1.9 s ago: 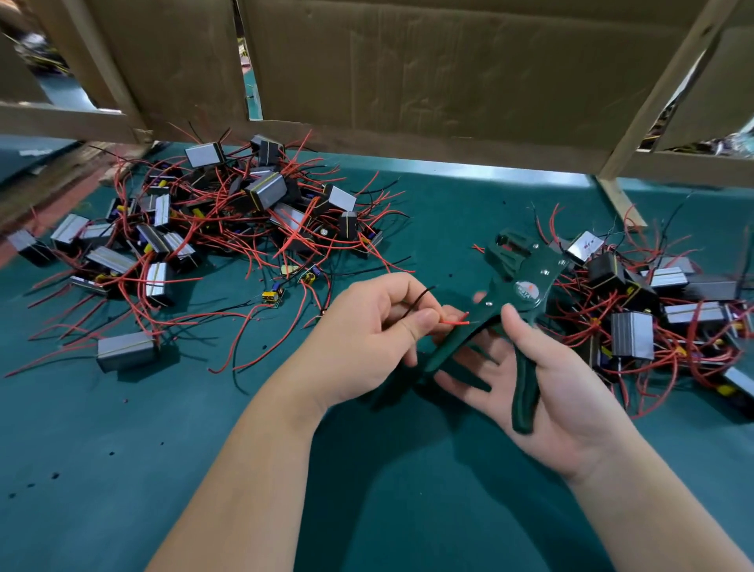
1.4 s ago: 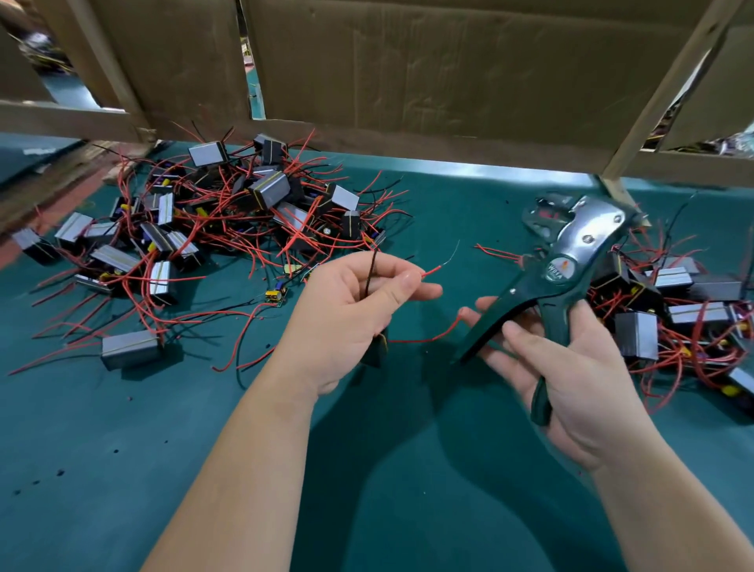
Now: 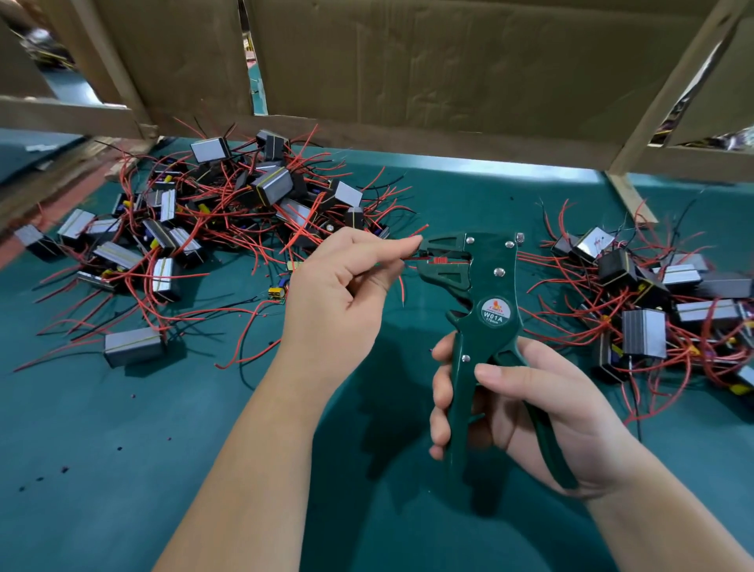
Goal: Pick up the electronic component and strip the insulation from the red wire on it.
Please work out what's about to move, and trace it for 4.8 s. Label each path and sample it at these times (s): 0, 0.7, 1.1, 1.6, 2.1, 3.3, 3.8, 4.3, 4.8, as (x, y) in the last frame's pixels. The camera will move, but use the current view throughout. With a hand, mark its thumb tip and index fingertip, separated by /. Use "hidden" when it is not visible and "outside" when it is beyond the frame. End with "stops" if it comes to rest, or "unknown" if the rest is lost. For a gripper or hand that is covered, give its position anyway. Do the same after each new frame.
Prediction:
green wire stripper: (489, 328) (503, 324) (479, 320) (564, 289) (660, 278) (609, 283) (600, 285) (538, 295) (523, 301)
grey electronic component with red wires: hidden hidden (403, 321) (480, 292) hidden (655, 275) stops
grey electronic component with red wires: hidden hidden hidden hidden hidden hidden (358, 214) (464, 304) (445, 314)
left hand: (393, 261)/(416, 235) (400, 273)/(409, 242) (365, 244)/(379, 240) (238, 239)/(262, 233) (269, 277)/(263, 255) (384, 323)/(375, 285) (310, 220)/(346, 218) (393, 364)/(469, 346) (459, 299)/(425, 322)
right hand: (471, 377)/(427, 354) (487, 319)/(464, 352) (473, 377)/(405, 334) (568, 349)/(495, 287) (597, 302)/(601, 251) (566, 313)/(544, 265) (561, 313)/(536, 267) (568, 299)/(462, 282) (541, 342)/(450, 295)

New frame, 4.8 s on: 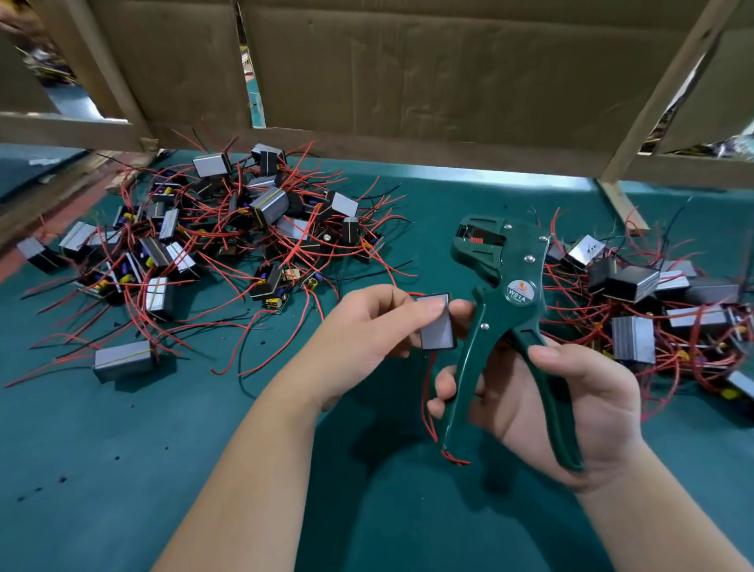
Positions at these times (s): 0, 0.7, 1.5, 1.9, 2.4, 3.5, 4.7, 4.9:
green wire stripper: (509, 309) (475, 325) (481, 329) (480, 343) (471, 351) (473, 351) (476, 331) (467, 342)
grey electronic component with red wires: (435, 322) (407, 355) (352, 365) (331, 370) (318, 372) (320, 374) (335, 367) (321, 358)
left hand: (449, 307)/(417, 330) (405, 269)/(417, 267) (395, 262)/(401, 284) (393, 277)/(395, 292) (380, 288)/(379, 307) (383, 288)/(381, 305) (398, 282)/(410, 303) (375, 277)/(380, 293)
right hand: (526, 350)/(440, 303) (473, 381)/(404, 325) (495, 362)/(408, 345) (478, 389)/(422, 377) (479, 397)/(417, 388) (484, 390)/(420, 392) (493, 358)/(418, 356) (482, 377)/(404, 372)

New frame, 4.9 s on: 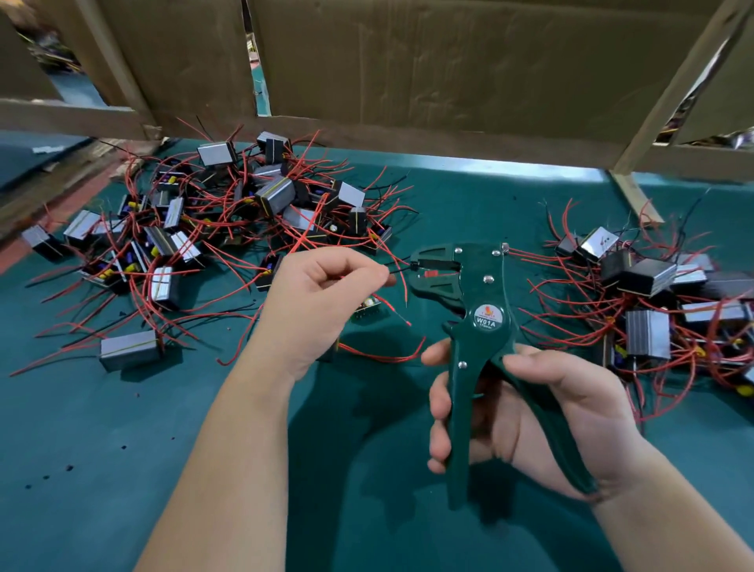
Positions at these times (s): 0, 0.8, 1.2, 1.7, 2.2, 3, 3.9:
green wire stripper: (481, 335) (481, 332) (477, 341) (475, 343) (515, 316) (568, 291) (554, 297)
grey electronic component with red wires: (329, 350) (339, 341) (344, 346) (336, 348) (360, 357) hidden hidden
left hand: (384, 268)/(390, 284) (388, 259)/(394, 270) (396, 267)/(399, 277) (395, 276)/(391, 285) (390, 272)/(417, 298) (260, 253)/(252, 211) (378, 289)/(398, 262)
right hand: (497, 371)/(414, 365) (488, 377)/(417, 351) (480, 390)/(411, 367) (468, 389)/(418, 376) (507, 324)/(461, 328) (518, 320)/(526, 292) (523, 331)/(522, 297)

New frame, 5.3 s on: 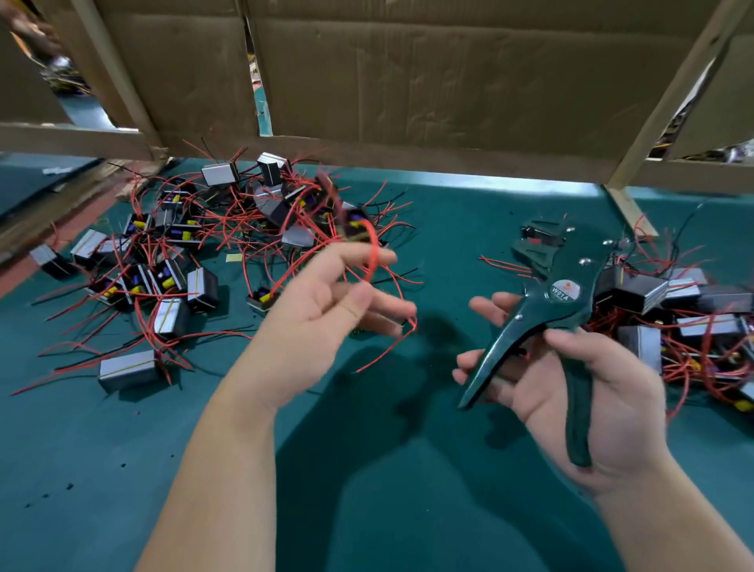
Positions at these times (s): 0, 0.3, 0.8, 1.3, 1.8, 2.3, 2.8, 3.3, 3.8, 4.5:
green wire stripper: (556, 307) (540, 314) (543, 323) (467, 377) (552, 310) (528, 320) (490, 341) (488, 350) (490, 346) (466, 358)
grey electronic component with red wires: (357, 226) (474, 318) (465, 326) (409, 373) (364, 359) (395, 373) (376, 360) hidden hidden hidden
left hand: (371, 284)/(389, 263) (435, 371)/(456, 364) (382, 279)/(404, 292) (426, 306)/(440, 310) (405, 285)/(414, 286) (430, 299)/(434, 311) (415, 289)/(417, 294) (404, 283)/(412, 281) (402, 305)/(414, 301) (397, 281)/(393, 273)
right hand: (527, 339)/(490, 302) (559, 339)/(457, 301) (541, 349)/(454, 325) (472, 425)/(399, 394) (556, 324)/(462, 295) (539, 363)/(445, 314) (497, 386)/(427, 357) (476, 394)/(429, 384) (446, 378)/(444, 388) (470, 404)/(402, 383)

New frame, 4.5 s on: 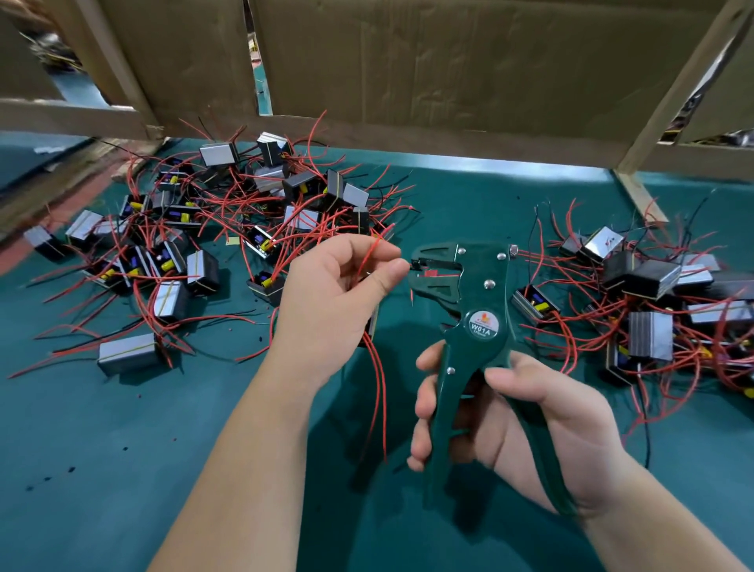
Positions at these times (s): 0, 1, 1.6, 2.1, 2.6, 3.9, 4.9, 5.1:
green wire stripper: (477, 341) (503, 329) (439, 356) (656, 280) (561, 299) (486, 332) (505, 341) (504, 341)
grey electronic component with red wires: hidden (381, 321) (396, 337) hidden hidden (580, 326) stops
grey electronic component with red wires: (260, 242) (260, 242) (260, 242) (260, 242) (292, 244) (355, 322) (370, 331) (370, 332)
left hand: (403, 263)/(400, 255) (396, 252)/(418, 245) (377, 254)/(396, 251) (230, 257)/(225, 235) (331, 258)/(265, 190) (399, 246)/(403, 263) (411, 258)/(424, 260) (416, 261)/(425, 265)
right hand: (483, 388)/(409, 367) (467, 339)/(450, 375) (432, 410)/(361, 382) (593, 302)/(572, 247) (584, 323)/(493, 297) (491, 377)/(413, 349) (482, 382)/(439, 375) (490, 384)/(442, 374)

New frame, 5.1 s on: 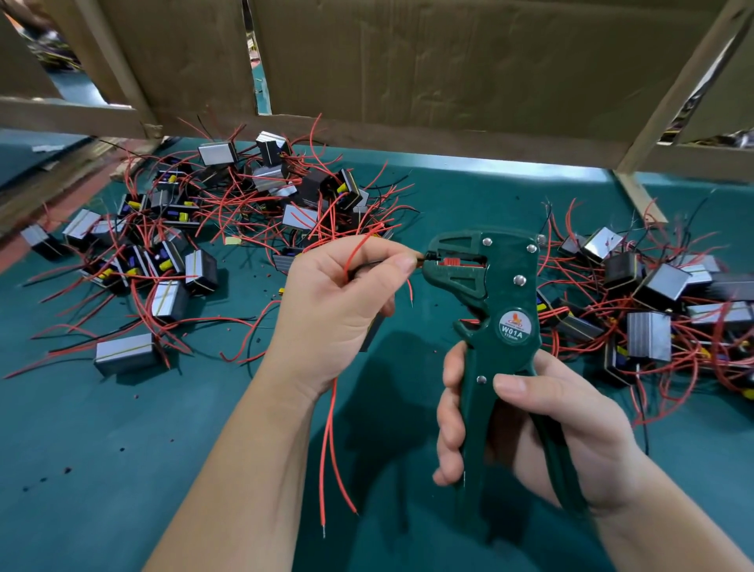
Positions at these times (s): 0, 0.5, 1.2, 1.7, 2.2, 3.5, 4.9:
green wire stripper: (505, 342) (508, 334) (505, 321) (495, 340) (504, 342) (423, 363) (578, 297)
grey electronic component with red wires: (370, 333) (373, 323) (363, 353) hidden hidden (387, 347) hidden
grey electronic component with red wires: (285, 263) (285, 263) (285, 263) (285, 263) (285, 263) (285, 263) (337, 282)
left hand: (416, 261)/(425, 265) (377, 236)/(379, 246) (416, 263)/(420, 276) (414, 260)/(416, 265) (419, 258)/(418, 273) (350, 236)/(375, 254) (329, 223)/(355, 216)
right hand: (491, 386)/(442, 376) (508, 357)/(453, 379) (509, 320)/(445, 341) (507, 362)/(428, 372) (504, 364)/(439, 379) (409, 416)/(362, 373) (562, 324)/(501, 274)

